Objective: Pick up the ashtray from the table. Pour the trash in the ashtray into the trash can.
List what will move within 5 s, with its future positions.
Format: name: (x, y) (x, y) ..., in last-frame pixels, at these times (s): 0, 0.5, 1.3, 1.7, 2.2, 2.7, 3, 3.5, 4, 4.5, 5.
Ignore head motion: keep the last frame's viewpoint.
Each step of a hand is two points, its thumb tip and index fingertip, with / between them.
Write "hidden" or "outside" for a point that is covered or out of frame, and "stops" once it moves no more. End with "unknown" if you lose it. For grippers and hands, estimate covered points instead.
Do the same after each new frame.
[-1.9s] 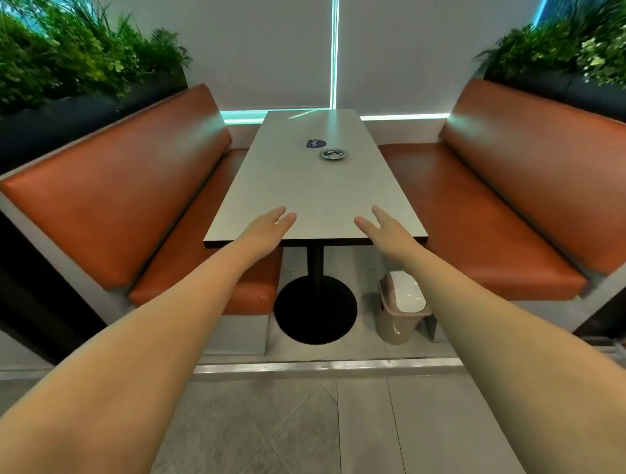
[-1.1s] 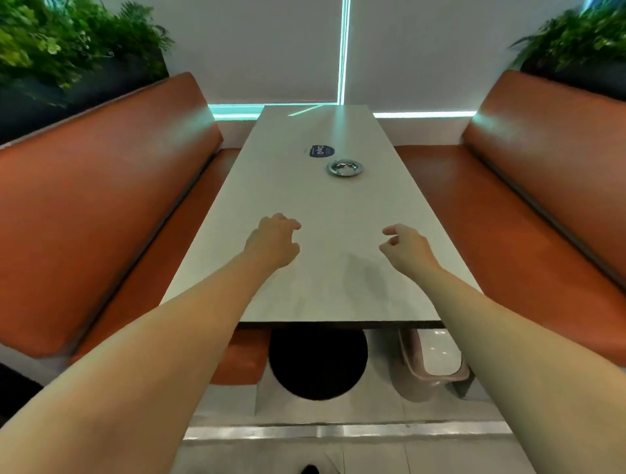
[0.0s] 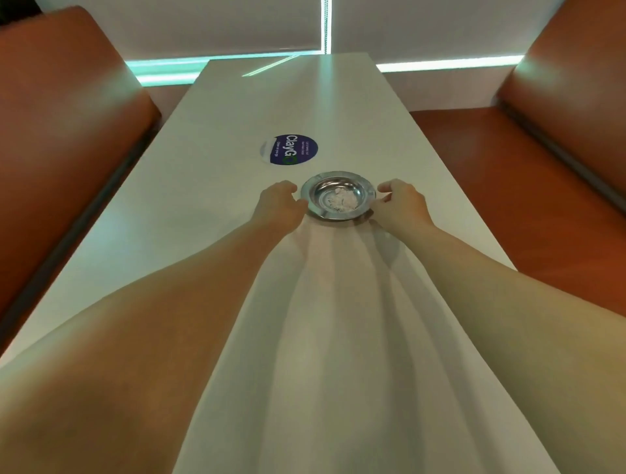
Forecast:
round metal ashtray: (338, 195) (340, 197) (403, 287) hidden hidden hidden outside outside outside outside outside
crumpled white tissue: (339, 199) (343, 201) (413, 307) hidden hidden hidden outside outside outside outside outside
white trash can swing lid: outside outside outside outside outside outside outside outside (507, 464) (501, 459) (499, 448)
left hand: (302, 198)/(292, 184) (303, 199)/(311, 201) (318, 285)/(335, 264) unknown
right hand: (374, 198)/(379, 185) (368, 203)/(373, 196) (460, 321)/(448, 293) unknown

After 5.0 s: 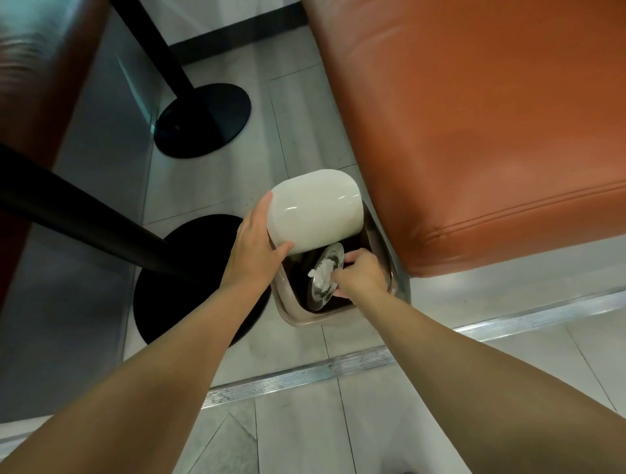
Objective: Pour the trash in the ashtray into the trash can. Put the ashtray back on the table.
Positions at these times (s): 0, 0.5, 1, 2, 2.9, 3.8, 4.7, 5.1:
round metal ashtray: (325, 277) (326, 274) (330, 272) (316, 218) hidden hidden hidden hidden
white trash can swing lid: (315, 210) (317, 209) (318, 208) (323, 277) (323, 277) (323, 277) hidden hidden
left hand: (292, 242)/(266, 189) (294, 247)/(272, 189) (294, 245)/(271, 186) (261, 228)/(276, 223) unknown
right hand: (335, 274)/(337, 262) (337, 292)/(326, 282) (340, 289)/(330, 285) (352, 212)/(352, 206) unknown

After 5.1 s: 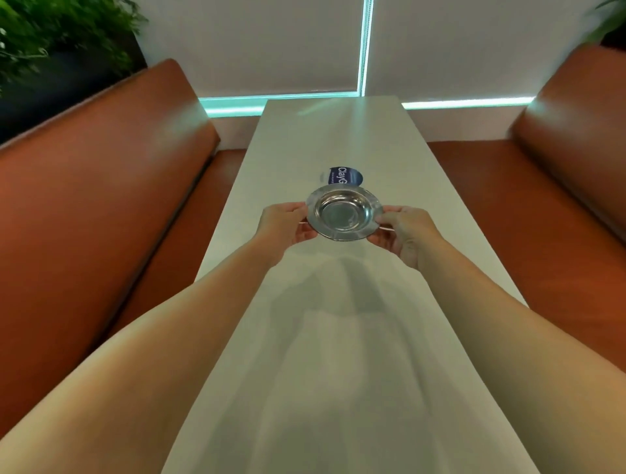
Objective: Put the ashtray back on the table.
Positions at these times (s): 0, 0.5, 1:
round metal ashtray: (343, 212) (343, 181) (342, 178)
left hand: (312, 206)/(315, 206) (318, 182)/(318, 181) (322, 180)/(322, 178)
right hand: (370, 220)/(373, 212) (362, 189)/(363, 181) (359, 186)/(358, 180)

